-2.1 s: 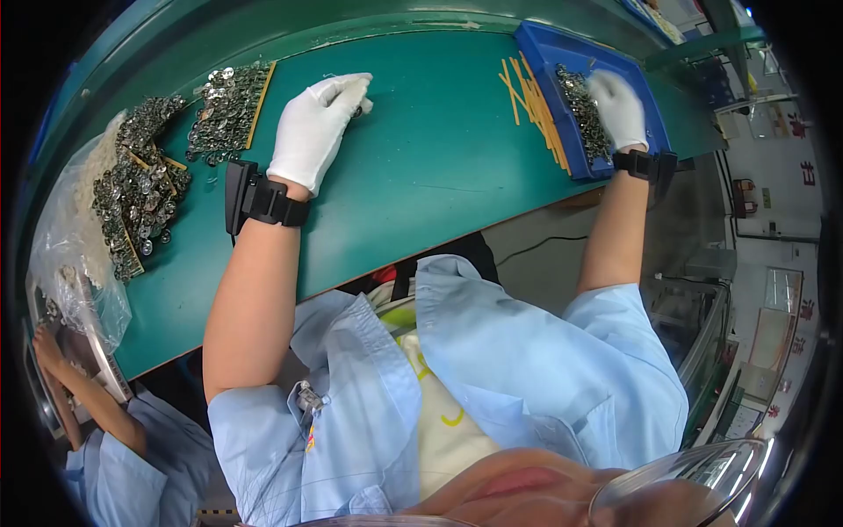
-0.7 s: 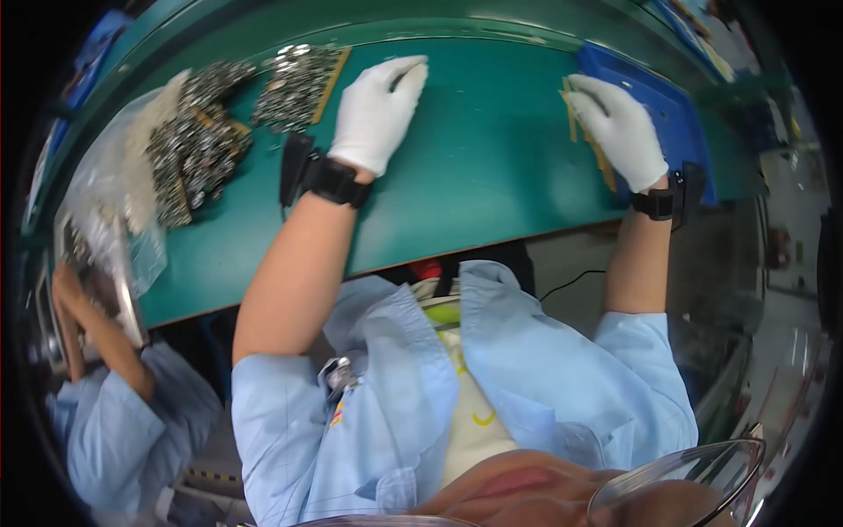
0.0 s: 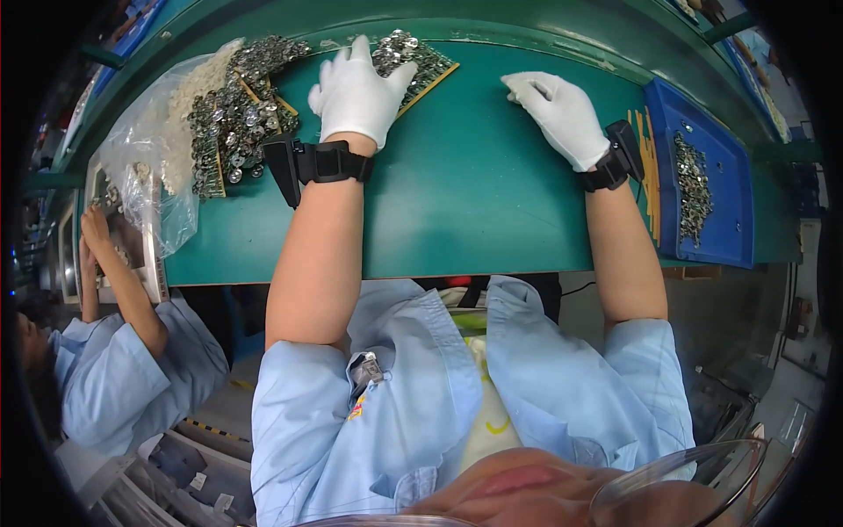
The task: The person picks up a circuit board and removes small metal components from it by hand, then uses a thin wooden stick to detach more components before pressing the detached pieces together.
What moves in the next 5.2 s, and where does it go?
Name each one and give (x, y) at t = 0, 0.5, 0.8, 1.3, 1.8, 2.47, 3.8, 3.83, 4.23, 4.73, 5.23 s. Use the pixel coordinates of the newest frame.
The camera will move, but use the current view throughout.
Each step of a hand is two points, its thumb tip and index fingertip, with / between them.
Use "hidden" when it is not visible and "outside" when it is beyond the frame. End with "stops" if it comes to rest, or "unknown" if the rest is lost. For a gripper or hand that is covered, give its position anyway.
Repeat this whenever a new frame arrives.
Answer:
green circuit board panel with metal discs: (411, 69) (456, 84) (464, 81) (477, 99) (474, 87) (486, 120) (476, 98) (468, 93) (487, 85) (479, 77) (472, 65)
left hand: (403, 61)/(368, 24) (443, 68)/(404, 45) (448, 62)/(419, 49) (462, 64)/(443, 57) (473, 41)/(479, 60) (466, 50)/(476, 76) (430, 30)/(466, 60) (426, 29)/(461, 59) (436, 35)/(483, 66) (431, 34)/(474, 58) (444, 35)/(441, 64)
right hand: (518, 88)/(510, 81) (490, 96)/(493, 83) (491, 90)/(499, 69) (505, 77)/(498, 79) (551, 53)/(530, 59) (539, 86)/(536, 102) (510, 88)/(513, 101) (506, 91)/(511, 104) (515, 86)/(523, 113) (510, 87)/(521, 112) (505, 102)/(513, 114)

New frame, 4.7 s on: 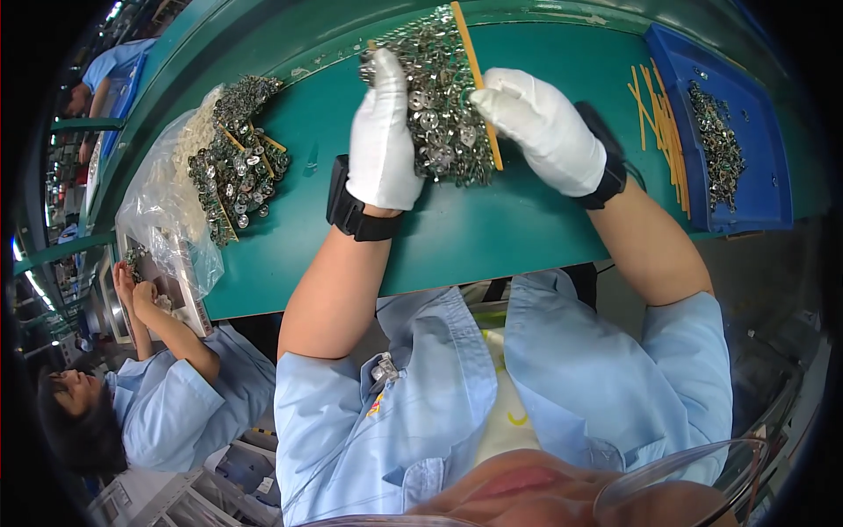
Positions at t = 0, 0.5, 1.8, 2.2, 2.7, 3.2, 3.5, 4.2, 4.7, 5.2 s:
green circuit board panel with metal discs: (437, 100) (426, 87) (407, 84) stops
thin yellow stick: hidden hidden (504, 61) (449, 108) (449, 102) (466, 114) (448, 106) (446, 103) (445, 114) (473, 169)
bunch of small metal components: hidden hidden (498, 75) (482, 105) (485, 95) (479, 92) (474, 85) (517, 77) stops
left hand: (379, 58)/(439, 63) (389, 59)/(402, 84) (425, 63)/(397, 44) (433, 76)/(447, 88) (452, 83)/(458, 100) (446, 79)/(454, 94) (441, 79)/(449, 95) (426, 68)/(436, 89) (448, 77)/(461, 94) (495, 120)/(506, 160)
right hand: (479, 98)/(499, 122) (484, 107)/(497, 118) (512, 80)/(513, 96) (501, 102)/(485, 121) (455, 117)/(467, 100) (455, 96)/(473, 97) (451, 102)/(464, 104) (505, 62)/(501, 54) (522, 48)/(523, 40) (492, 111)/(492, 116)

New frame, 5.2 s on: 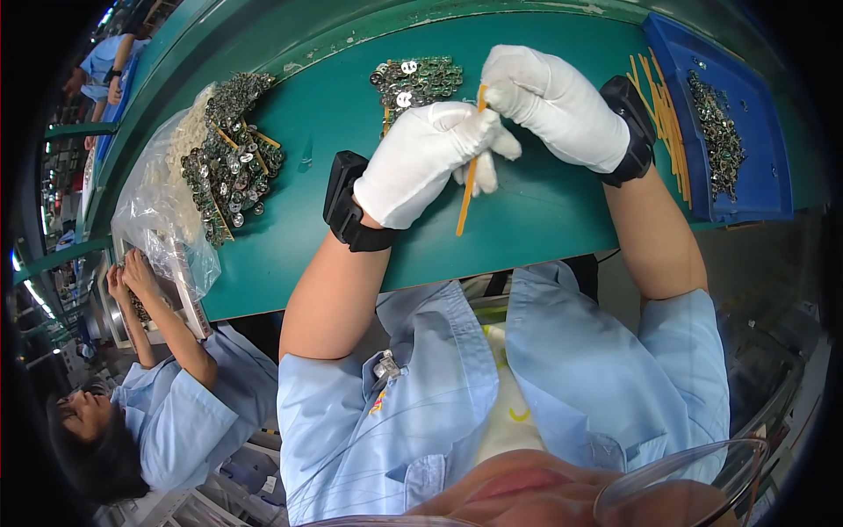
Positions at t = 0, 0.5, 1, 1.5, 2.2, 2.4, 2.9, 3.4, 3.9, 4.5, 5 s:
thin yellow stick: (472, 161) (454, 133) (455, 116) hidden hidden hidden hidden hidden hidden hidden hidden
bunch of small metal components: (517, 70) (517, 70) (517, 70) (517, 70) (525, 74) (516, 77) (516, 77) (529, 81) (518, 83) (486, 98) (484, 95)
left hand: (494, 110)/(506, 151) (458, 80)/(491, 124) (443, 68)/(474, 75) (452, 64)/(473, 65) (452, 61)/(461, 54) (462, 66)/(467, 58) (456, 59)/(459, 72) (463, 61)/(467, 77) (494, 89)/(488, 90) (485, 104)/(479, 118) (483, 105)/(488, 102)
right hand: (491, 101)/(490, 106) (493, 58)/(512, 76) (458, 136)/(481, 133) (680, 87)/(693, 100) (546, 55)/(542, 49) (546, 45)/(536, 49) (526, 42)/(528, 37) (542, 56)/(543, 49) (528, 60)/(521, 54) (487, 89)/(499, 78) (487, 96)/(497, 85)

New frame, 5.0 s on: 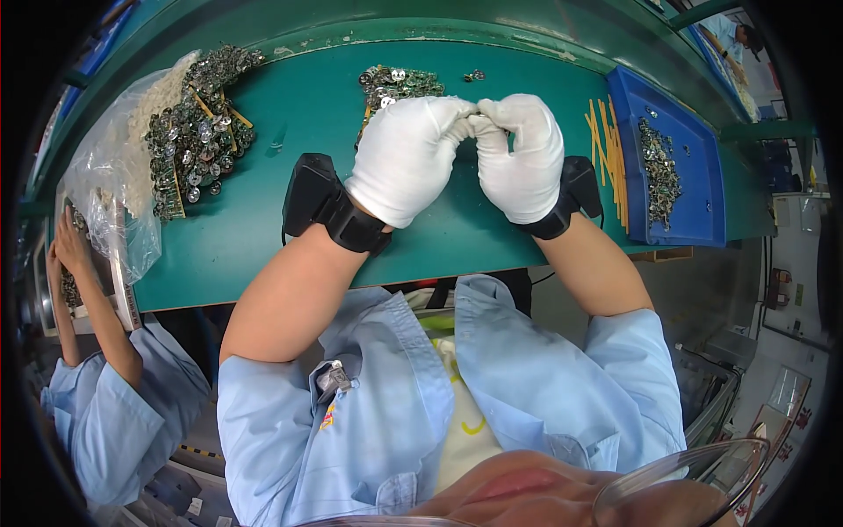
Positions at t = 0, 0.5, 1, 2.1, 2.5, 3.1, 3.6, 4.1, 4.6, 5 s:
bunch of small metal components: (474, 116) (474, 115) (478, 128) (501, 119) (490, 100) (465, 100) hidden hidden hidden hidden
left hand: (470, 124)/(473, 123) (474, 126)/(475, 126) (480, 135)/(480, 135) (459, 97)/(447, 72) (424, 65)/(421, 51) (402, 46)/(406, 39) (397, 44)/(404, 40) (395, 45)/(400, 44) (346, 42)/(349, 37) (323, 86)/(323, 76)
right hand: (474, 118)/(487, 109) (478, 113)/(484, 102) (482, 125)/(480, 111) (527, 73)/(517, 65) (460, 112)/(485, 69) (444, 112)/(463, 93) (494, 74)/(512, 79) (692, 136)/(694, 131) (540, 81)/(526, 66) (443, 65)/(443, 51)

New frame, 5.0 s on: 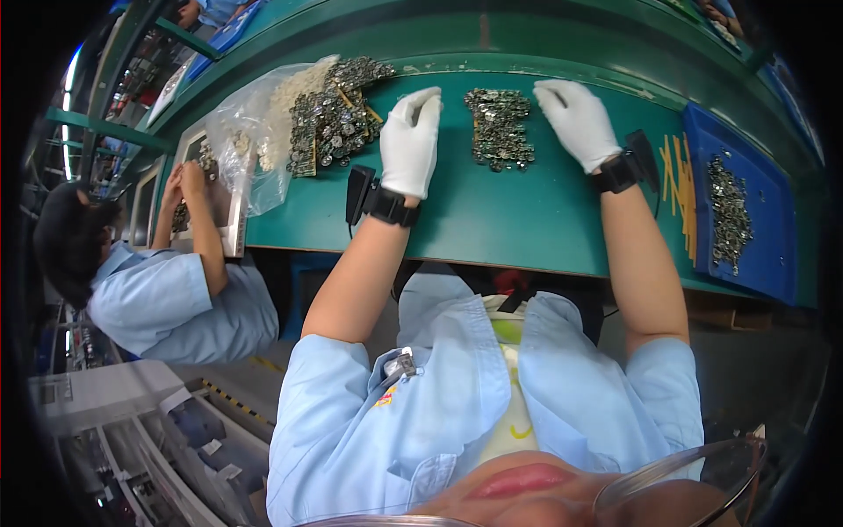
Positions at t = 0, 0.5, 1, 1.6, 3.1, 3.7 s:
green circuit board panel with metal discs: (499, 129) (492, 133) (489, 126) (488, 124) (479, 141) (487, 144)
left hand: (438, 102)/(439, 95) (430, 173)/(431, 163) (466, 200)/(468, 191) (473, 205)/(477, 200) (467, 205)/(469, 195) (450, 195)/(459, 191)
right hand: (534, 96)/(536, 86) (497, 144)/(498, 110) (521, 152)/(513, 119) (526, 152)/(515, 123) (526, 141)/(519, 128) (536, 143)/(520, 108)

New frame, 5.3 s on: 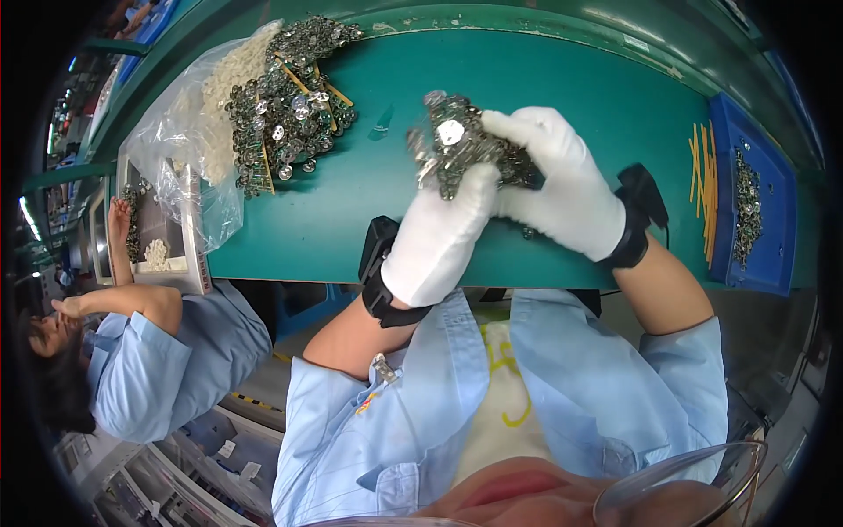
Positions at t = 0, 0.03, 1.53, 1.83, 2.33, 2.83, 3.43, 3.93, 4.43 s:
green circuit board panel with metal discs: (472, 152) (464, 150) (505, 184) (508, 168) (448, 147) (451, 152) (483, 201) (526, 130) (502, 118)
left hand: (456, 161)/(483, 138) (452, 155)/(477, 135) (483, 140)/(462, 113) (480, 152)/(477, 129) (466, 159)/(452, 112) (443, 152)/(420, 106) (468, 137)/(468, 129) (527, 82)/(511, 81) (489, 58)/(488, 75)
right hand: (501, 180)/(490, 125) (499, 186)/(487, 130) (537, 151)/(518, 136) (540, 129)/(523, 98) (465, 226)/(458, 140) (552, 272)/(520, 227) (523, 164)/(539, 183) (574, 112)/(576, 120) (574, 83)/(570, 93)

